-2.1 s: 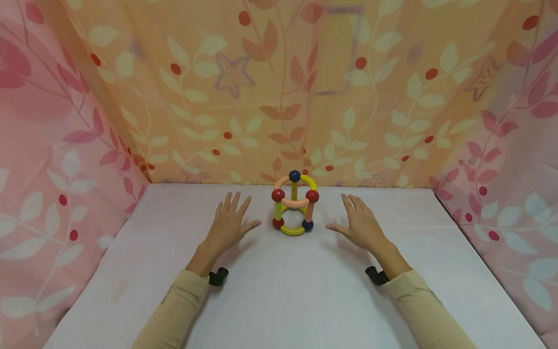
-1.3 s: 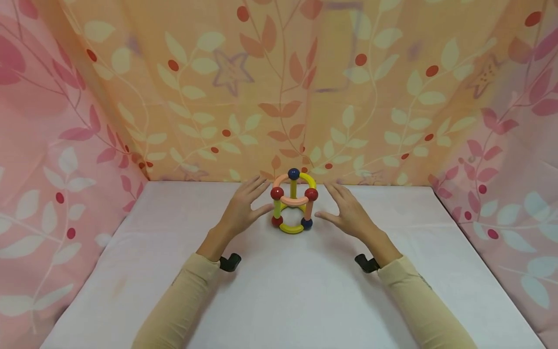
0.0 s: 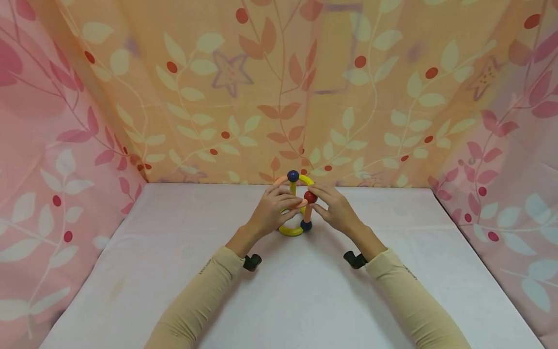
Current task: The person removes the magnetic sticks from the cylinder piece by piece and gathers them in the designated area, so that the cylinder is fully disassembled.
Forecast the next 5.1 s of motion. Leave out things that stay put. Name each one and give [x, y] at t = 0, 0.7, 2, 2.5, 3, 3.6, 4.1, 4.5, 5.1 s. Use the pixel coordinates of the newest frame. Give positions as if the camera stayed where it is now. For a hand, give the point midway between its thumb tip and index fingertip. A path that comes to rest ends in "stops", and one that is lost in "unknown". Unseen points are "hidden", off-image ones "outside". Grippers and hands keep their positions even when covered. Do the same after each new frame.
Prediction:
curved peach magnetic stick: [296, 206] [296, 205] [292, 206] [291, 206] [281, 209] [278, 213] [278, 213] [278, 213] [290, 223]
red magnetic ball: [276, 196] [276, 196] [276, 196] [276, 196] [276, 196] [276, 196] [276, 196] [276, 195] [283, 206]
straight light green magnetic stick: [276, 210] [276, 210] [276, 210] [276, 210] [276, 210] [276, 210] [276, 210] [275, 208] [283, 220]
left hand: [301, 207] [300, 206] [298, 208] [298, 207] [285, 196] [263, 196] [276, 206] [277, 206] [283, 216]
right hand: [310, 198] [308, 198] [309, 198] [309, 198] [313, 197] [318, 201] [306, 208] stops

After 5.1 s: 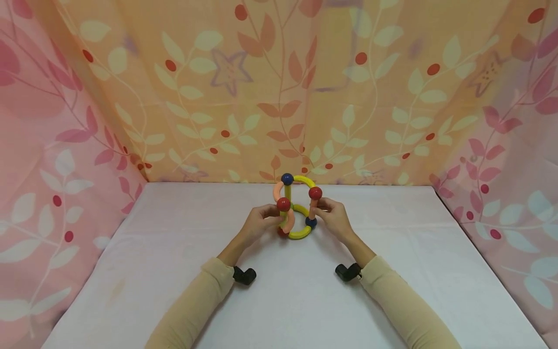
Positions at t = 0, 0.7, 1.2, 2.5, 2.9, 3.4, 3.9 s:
curved peach magnetic stick: [290, 222] [313, 232] stops
curved peach magnetic stick: [277, 190] [286, 210] [288, 212] [288, 213] [288, 213] hidden hidden
red magnetic ball: [283, 205] [303, 217] [307, 218] stops
straight light green magnetic stick: [283, 219] [301, 232] stops
left hand: [283, 215] [303, 227] [305, 227] [270, 198] [302, 210] [311, 220] [311, 221]
right hand: [310, 207] [312, 203] [312, 202] [323, 211] [316, 221] [314, 224] [313, 224]

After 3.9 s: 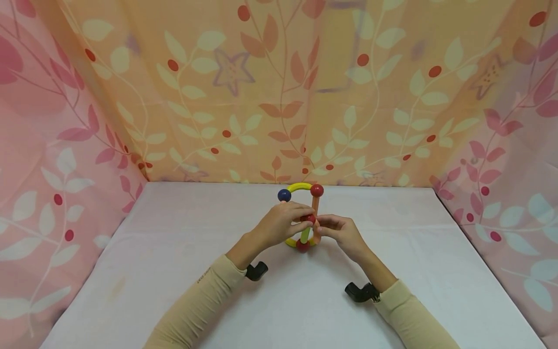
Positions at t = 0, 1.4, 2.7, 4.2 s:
curved peach magnetic stick: [316, 231] [344, 210] [358, 199] hidden
right hand: [314, 225] [338, 203] [356, 197] [345, 196]

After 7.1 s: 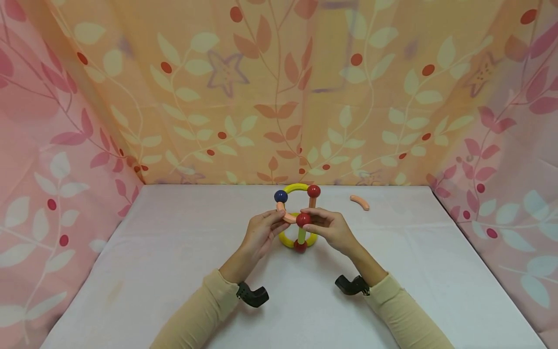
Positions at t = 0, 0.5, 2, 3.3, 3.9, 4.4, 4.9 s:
left hand: [283, 211] [283, 211] [278, 213] [302, 234] stops

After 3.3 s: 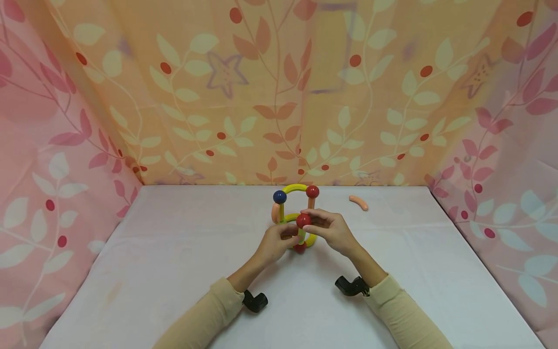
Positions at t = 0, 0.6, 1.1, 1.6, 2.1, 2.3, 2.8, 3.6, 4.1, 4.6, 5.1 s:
red magnetic ball: [303, 221] [303, 218] [304, 219] [306, 215] [322, 201] [332, 192] [335, 187] [321, 189] [321, 189] hidden hidden
right hand: [301, 221] [301, 218] [301, 220] [303, 216] [320, 201] [331, 191] [332, 184] [319, 190] [316, 192] [317, 190] [329, 188]

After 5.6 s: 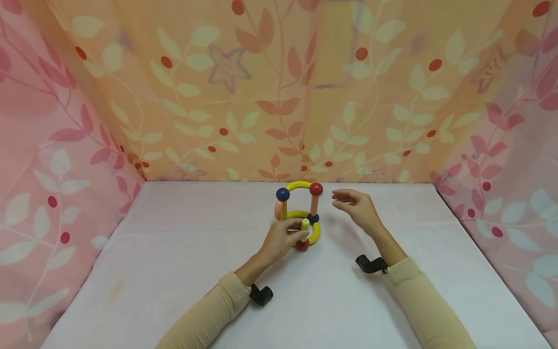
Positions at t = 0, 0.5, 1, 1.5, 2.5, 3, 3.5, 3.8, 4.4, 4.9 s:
straight light green magnetic stick: [304, 230] [304, 230] [304, 230] [304, 230] [304, 231] [306, 228] [312, 228] [314, 229] [346, 211] [359, 202]
left hand: [308, 229] [308, 229] [308, 230] [304, 235] [304, 247] stops
right hand: [331, 198] [321, 214] [308, 223] [304, 226] [303, 228] [305, 223] [308, 222] [311, 222] [339, 205] [358, 203]

